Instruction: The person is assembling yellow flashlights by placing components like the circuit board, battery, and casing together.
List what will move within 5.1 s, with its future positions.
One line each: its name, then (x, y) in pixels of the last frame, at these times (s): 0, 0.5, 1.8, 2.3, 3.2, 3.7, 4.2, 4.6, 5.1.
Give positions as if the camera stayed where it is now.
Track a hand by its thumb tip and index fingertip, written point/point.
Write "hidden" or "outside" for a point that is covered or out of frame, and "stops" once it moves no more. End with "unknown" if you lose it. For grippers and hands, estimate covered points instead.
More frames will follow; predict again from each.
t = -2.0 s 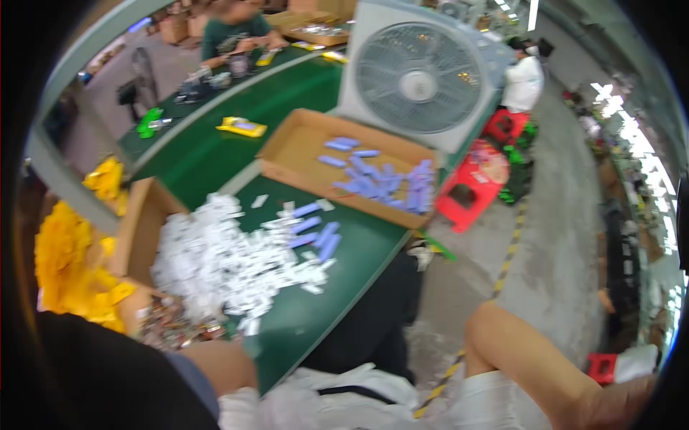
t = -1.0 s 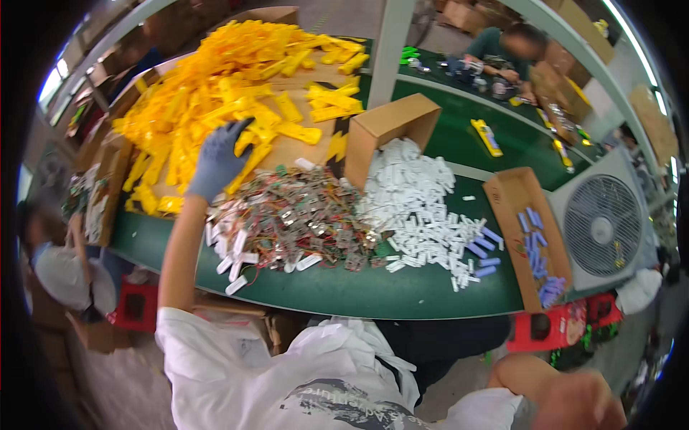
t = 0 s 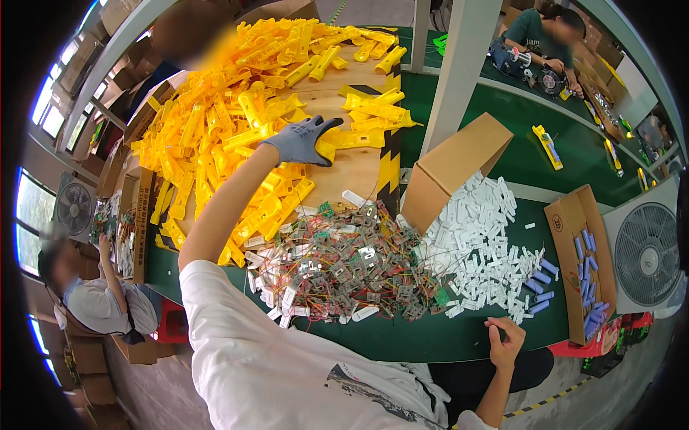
yellow flashlight casing half: (353, 139) (378, 159) (512, 334) (510, 320) (502, 316) (506, 311) (502, 264) (506, 345) (425, 361)
yellow flashlight casing half: hidden hidden (461, 340) (463, 340) (459, 337) (464, 333) (487, 305) (520, 309) (513, 310)
bunch of yellow casing halves: hidden hidden hidden hidden (343, 112) (273, 91) (479, 268) (508, 241) (508, 241)
left hand: (327, 162)/(338, 126) (361, 161)/(377, 143) (461, 251)/(475, 212) (411, 117)/(402, 108) (361, 127)/(335, 114) (301, 117)/(278, 100) (486, 298)/(498, 259) (501, 349)/(530, 324) (436, 382)/(450, 360)
right hand: (490, 326)/(490, 320) (482, 323)/(481, 317) (490, 331)/(519, 307) (491, 320)/(507, 306) (486, 319)/(500, 303) (494, 317)/(508, 300) (521, 298)/(537, 282) (525, 350)/(526, 334) (455, 305)/(456, 293)

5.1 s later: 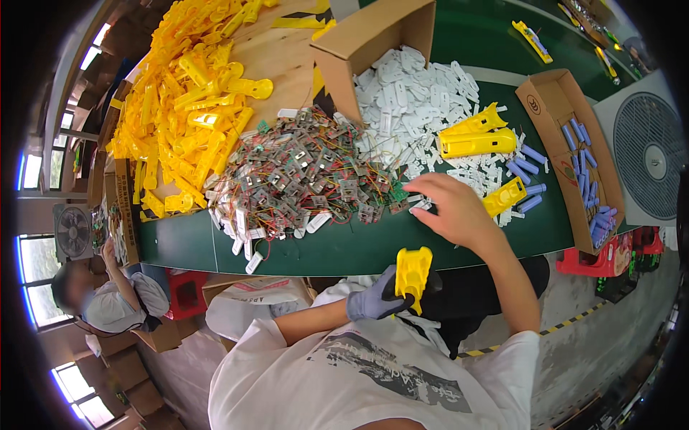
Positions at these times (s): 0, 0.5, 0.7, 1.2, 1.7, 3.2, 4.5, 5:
yellow flashlight casing half: (411, 279) (415, 253) (418, 217) (480, 169) (485, 128) (515, 161) (553, 221) (618, 253)
green circuit board with wires: hidden (423, 153) (501, 136) (538, 200) (547, 189) (555, 178) hidden hidden
left hand: (416, 301)/(429, 273) (429, 277)/(441, 246) (436, 225)/(443, 212) (495, 161)/(504, 129) (511, 153)/(517, 118) (505, 183)/(503, 152) (528, 213)/(530, 201) (564, 297)/(617, 197)
right hand: (417, 204)/(417, 191) (439, 145)/(430, 152) (516, 130)/(498, 134) (553, 190)/(534, 195) (561, 195)/(538, 189) (550, 183)/(564, 175) (562, 210)/(559, 201) (628, 234)/(623, 214)

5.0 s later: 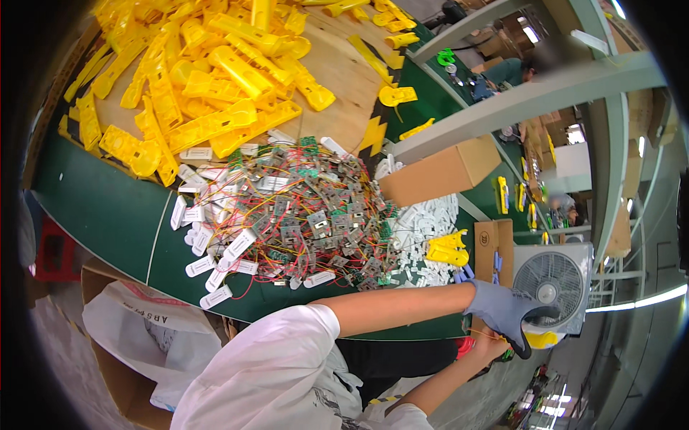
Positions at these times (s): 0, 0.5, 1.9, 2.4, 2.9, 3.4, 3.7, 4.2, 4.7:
yellow flashlight casing half: (538, 339) (534, 279) (467, 300) (473, 311) (473, 312) (474, 313) (474, 315) (494, 327) (493, 316)
green circuit board with wires: hidden hidden (481, 301) (486, 311) (484, 308) (485, 310) (485, 312) (491, 330) (485, 324)
left hand: (511, 358)/(538, 314) (516, 305)/(525, 279) (483, 292)/(475, 285) (484, 304)/(478, 298) (477, 306)/(481, 291) (479, 308)/(482, 295) (477, 308)/(482, 295) (480, 326)/(501, 308) (474, 326)/(493, 304)
right hand: (519, 331)/(515, 319) (490, 312)/(491, 293) (486, 304)/(482, 297) (492, 314)/(490, 308) (489, 314)/(477, 319) (491, 317)/(484, 314) (490, 319)/(484, 318) (489, 336)/(486, 332) (481, 332)/(482, 327)

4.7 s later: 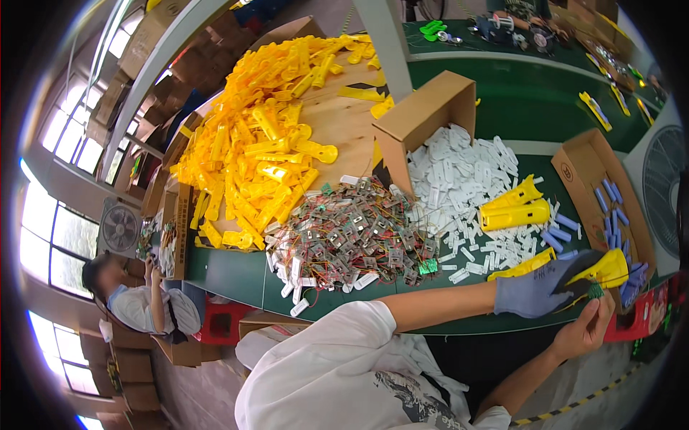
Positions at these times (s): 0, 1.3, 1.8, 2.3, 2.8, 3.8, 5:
yellow flashlight casing half: (598, 274) (564, 259) (557, 256) (551, 249) (561, 234) (528, 238) (512, 312)
yellow flashlight casing half: (382, 106) (382, 106) (382, 106) (382, 106) (467, 99) (554, 181) (554, 181)
green circuit board with wires: (593, 290) (575, 250) (568, 243) (565, 238) (565, 230) (523, 220) hidden
left hand: (572, 297)/(592, 256) (569, 249)/(570, 233) (559, 244)/(558, 234) (556, 232)/(552, 208) (479, 113)/(463, 90) (526, 257)/(530, 242) (489, 314)/(502, 309)
right hand: (595, 304)/(598, 296) (583, 262)/(576, 263) (576, 254)/(568, 257) (556, 250)/(555, 238) (540, 252)/(550, 243) (562, 275)/(572, 256) (526, 320)/(522, 305)

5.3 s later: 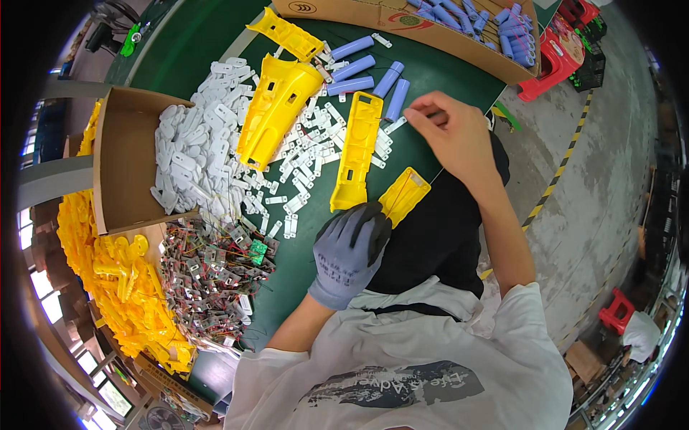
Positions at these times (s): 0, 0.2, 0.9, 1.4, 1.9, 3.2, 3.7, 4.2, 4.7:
yellow flashlight casing half: (398, 200) (388, 199) (381, 195) (382, 193) (380, 192) (381, 192) (381, 193) stops
small white plastic strip: (395, 125) (390, 130) (398, 155) (395, 172) (391, 170) (394, 173) (400, 177) (400, 177) (393, 181)
left hand: (376, 235)/(378, 219) (367, 230)/(369, 215) (362, 226)/(361, 206) (370, 227)/(367, 212) (371, 226)/(380, 203) (370, 224)/(364, 204) (370, 227)/(366, 206) (361, 224)/(355, 211) (362, 227)/(354, 211)
right hand: (409, 123)/(413, 115) (401, 127)/(407, 121) (416, 151)/(420, 145) (420, 191)/(415, 184) (414, 186)/(416, 180) (419, 189)/(406, 177) (424, 188)/(413, 176) (421, 181)/(414, 165) (419, 112)/(400, 103)

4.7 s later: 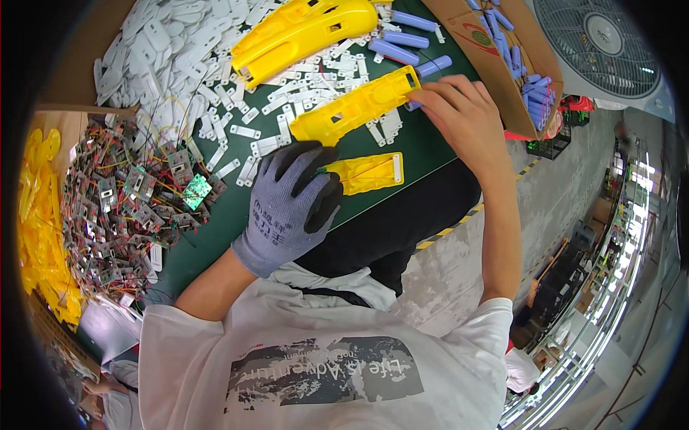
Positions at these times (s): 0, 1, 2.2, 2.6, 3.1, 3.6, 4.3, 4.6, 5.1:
yellow flashlight casing half: (361, 174) (352, 181) (333, 197) (326, 190) (306, 166) (319, 181) (323, 181) (321, 175) (312, 166)
green circuit board with wires: hidden (321, 194) (340, 185) (327, 181) (303, 145) (317, 155) (321, 167) (322, 169) (316, 167)
purple cylindrical battery: (416, 102) (362, 178) (316, 241) (306, 238) (295, 205) (293, 231) hidden hidden hidden
white oval switch cover: hidden hidden hidden hidden (209, 43) (389, 166) (351, 183) (345, 172) (334, 170)
left hand: (326, 198)/(333, 180) (328, 207)/(338, 174) (346, 228)/(344, 171) (345, 209)/(340, 153) (288, 147)/(304, 121) (319, 168)/(323, 130) (324, 181)/(322, 149) (325, 184)/(322, 145) (317, 181)/(314, 151)
right hand: (430, 112)/(421, 95) (371, 192)/(360, 181) (400, 73)/(405, 60) (243, 43)/(237, 29) (217, 45)/(218, 33) (382, 169)/(387, 145) (341, 186)/(348, 173) (331, 186)/(359, 141) (325, 192)/(333, 161)

